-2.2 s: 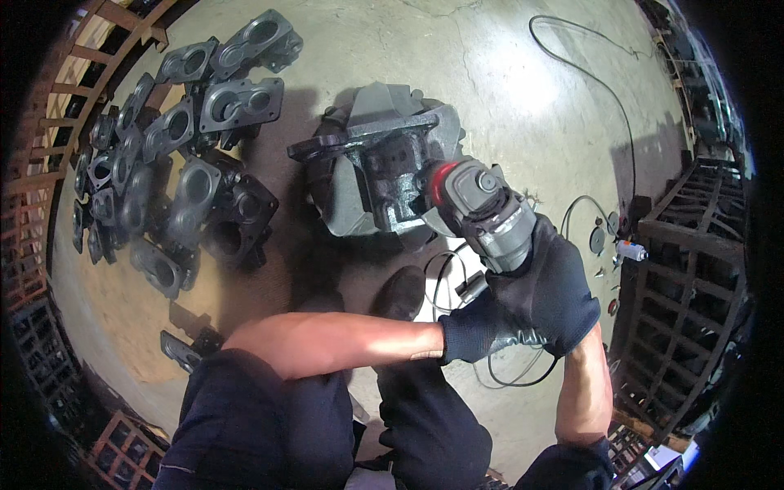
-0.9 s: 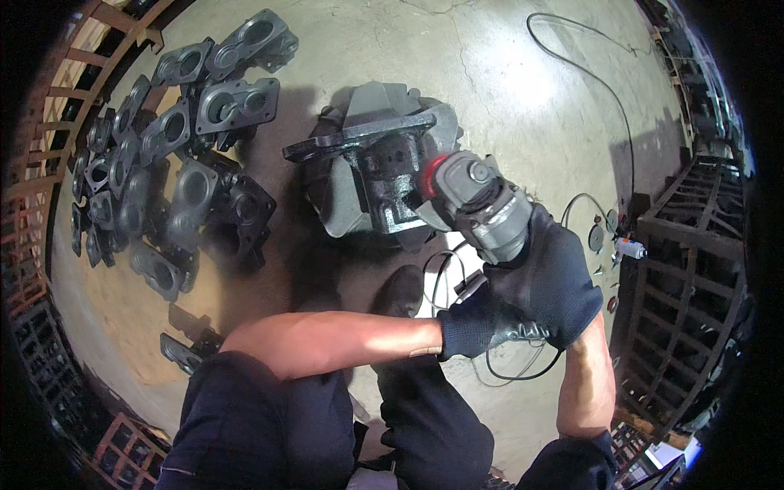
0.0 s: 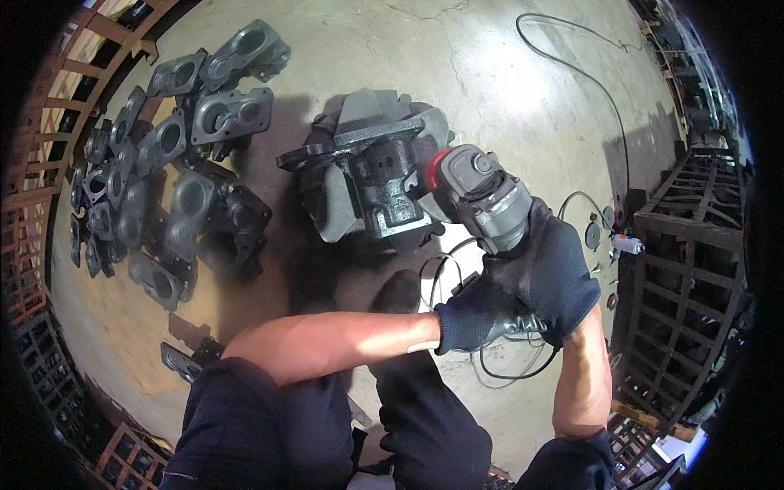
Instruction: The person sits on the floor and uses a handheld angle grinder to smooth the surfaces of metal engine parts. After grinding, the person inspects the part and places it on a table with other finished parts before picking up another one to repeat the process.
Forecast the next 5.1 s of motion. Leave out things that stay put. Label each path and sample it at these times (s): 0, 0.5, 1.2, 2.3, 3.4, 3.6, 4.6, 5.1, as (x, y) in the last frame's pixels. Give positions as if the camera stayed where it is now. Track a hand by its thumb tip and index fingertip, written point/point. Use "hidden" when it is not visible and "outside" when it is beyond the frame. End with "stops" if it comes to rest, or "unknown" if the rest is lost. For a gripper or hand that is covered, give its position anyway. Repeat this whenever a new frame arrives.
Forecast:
angle grinder with red collar: (490, 208) (488, 223) (480, 234) (477, 216) (500, 233) (504, 221) (470, 232) (459, 222)
left hand: (535, 322)/(539, 302) (531, 319)/(542, 293) (526, 345)/(536, 304) (531, 323)/(537, 290) (532, 338)/(542, 309) (532, 323)/(538, 307) (452, 296)/(436, 260) (435, 268)/(430, 235)
right hand: (495, 259)/(511, 223) (493, 275)/(508, 238) (488, 284)/(505, 245) (485, 265)/(500, 228) (501, 280)/(517, 240) (503, 264)/(517, 234) (464, 249)/(459, 238) (455, 211)/(441, 205)

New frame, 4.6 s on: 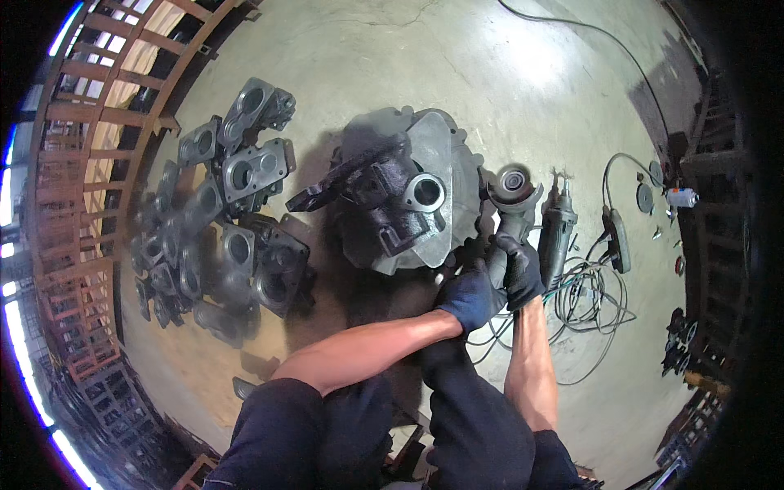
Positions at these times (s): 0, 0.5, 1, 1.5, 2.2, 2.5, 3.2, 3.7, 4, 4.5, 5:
angle grinder with red collar: (510, 227) (499, 218) stops
black cast metal engine housing: (386, 194) (386, 194) (386, 194) (386, 194) (403, 202) (404, 206) (396, 210) (399, 213) (399, 210) (401, 209) (394, 197)
cylindrical metal plug gauge: hidden hidden hidden (530, 282) (496, 188) (468, 177) (450, 185) (424, 192) (426, 192) hidden hidden
left hand: (502, 297)/(481, 263) (482, 271)/(471, 238) (473, 268)/(469, 259) (392, 167)/(376, 145) (394, 135)/(387, 140) (392, 140)/(388, 142) (393, 137)/(388, 141) (396, 135)/(392, 136) (395, 138)/(391, 142) (391, 142)/(392, 142) (375, 158)/(381, 141)
right hand: (505, 246)/(499, 235) (491, 208)/(477, 205) (529, 274)/(538, 279) (523, 279)/(524, 278) (474, 206)/(494, 162) (442, 196)/(459, 150) (426, 206)/(432, 166) (417, 179)/(422, 162) (412, 162)/(419, 177) (484, 121)/(477, 166) (519, 267)/(517, 276)

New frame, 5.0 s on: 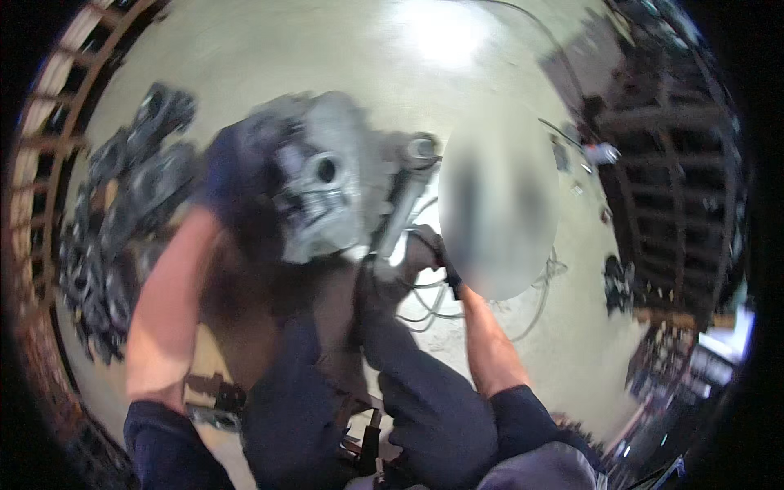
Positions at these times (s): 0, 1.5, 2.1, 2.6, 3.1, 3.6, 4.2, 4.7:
black cast metal engine housing: (300, 184) (288, 197) stops
straight die grinder: hidden (384, 339) (349, 312) (350, 293) (349, 288) (343, 282) (345, 284) (349, 286)
left hand: (277, 146)/(282, 128) (449, 401)/(416, 375) (339, 300)/(357, 300) (328, 258)/(371, 282) (350, 265)/(379, 296) (365, 257)/(377, 280) (377, 277)/(378, 292) (376, 274)/(375, 286)
right hand: (439, 237)/(438, 247) (404, 318)/(371, 312) (364, 217)/(325, 228) (351, 206)/(321, 233) (365, 197)/(319, 204) (363, 210)/(328, 219) (352, 211)/(316, 201) (351, 213)/(322, 210)

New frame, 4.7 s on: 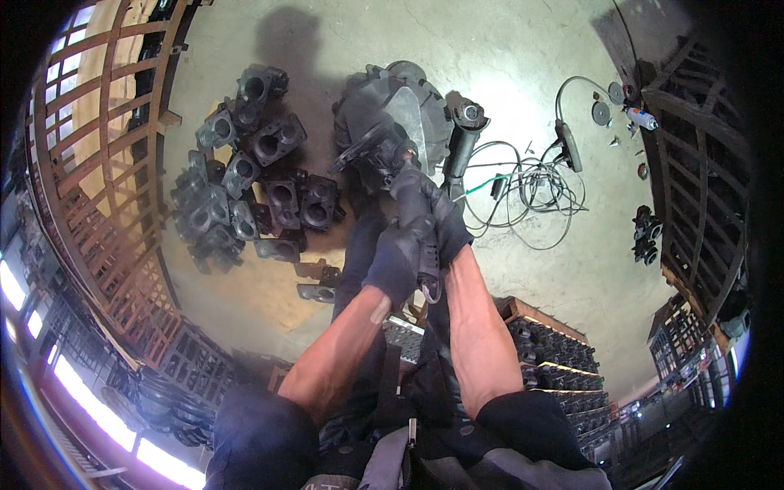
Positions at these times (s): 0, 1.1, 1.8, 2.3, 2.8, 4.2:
black cast metal engine housing: (377, 149) (377, 149) (377, 149) (389, 136) (394, 138) (395, 142)
cylindrical metal plug gauge: (496, 187) (496, 187) (496, 187) (496, 187) (499, 194) (388, 189)
straight die grinder: (418, 218) (471, 224) (515, 146) (503, 139) stops
left hand: (427, 222)/(429, 223) (490, 260)/(462, 233) (357, 150)/(365, 126) (368, 120)/(368, 115) (365, 121)/(363, 116) (369, 123)/(369, 116)
right hand: (420, 181)/(405, 179) (488, 214)/(461, 210) (523, 123)/(521, 126) (511, 171)/(520, 171) (501, 185)/(504, 188) (407, 167)/(403, 152)

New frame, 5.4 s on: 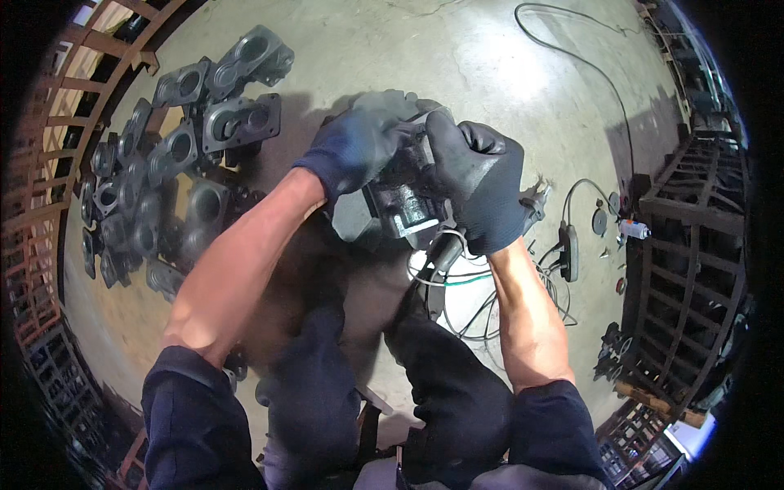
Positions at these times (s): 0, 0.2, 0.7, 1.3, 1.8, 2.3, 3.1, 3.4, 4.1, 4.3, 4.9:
black cast metal engine housing: (402, 190) (400, 192) (401, 185) (401, 179) (407, 192) (427, 273) outside hidden hidden hidden hidden
cylindrical metal plug gauge: (435, 175) (431, 173) (440, 169) (538, 269) (468, 300) (468, 300) (468, 300) (468, 300) hidden hidden hidden
left hand: (392, 136)/(393, 128) (395, 135)/(394, 130) (390, 133)/(393, 127) (390, 127)/(381, 128) (402, 131)/(398, 130) (491, 205)/(443, 207) unknown
right hand: (434, 131)/(435, 148) (429, 132)/(429, 149) (435, 133)/(425, 120) (548, 228)/(536, 239) (486, 269)/(489, 275) (441, 306)/(436, 287) unknown

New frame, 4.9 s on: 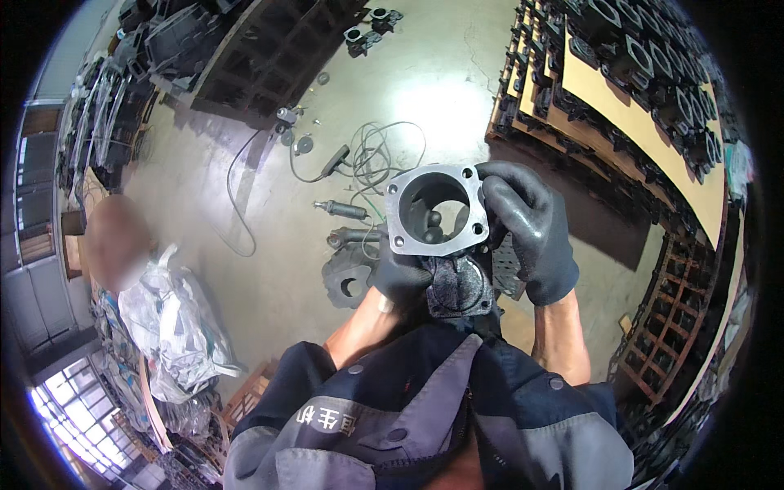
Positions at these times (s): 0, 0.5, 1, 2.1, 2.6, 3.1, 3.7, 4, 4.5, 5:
black cast metal engine housing: (441, 227) (490, 182) (494, 173) (379, 96) (370, 87) (409, 101) (409, 49) (399, 35) (367, 33) (369, 38)
left hand: (437, 241)/(435, 213) (466, 174)/(483, 164) (488, 203)/(483, 170) unknown
right hand: (490, 190)/(482, 181) (535, 135)/(527, 132) (542, 133)/(529, 137) (400, 96)/(403, 79) (377, 87)/(378, 66) (422, 82)/(429, 71) (419, 38)/(424, 36) (406, 25)/(408, 24) (368, 24)/(375, 21) (371, 30)/(375, 29)

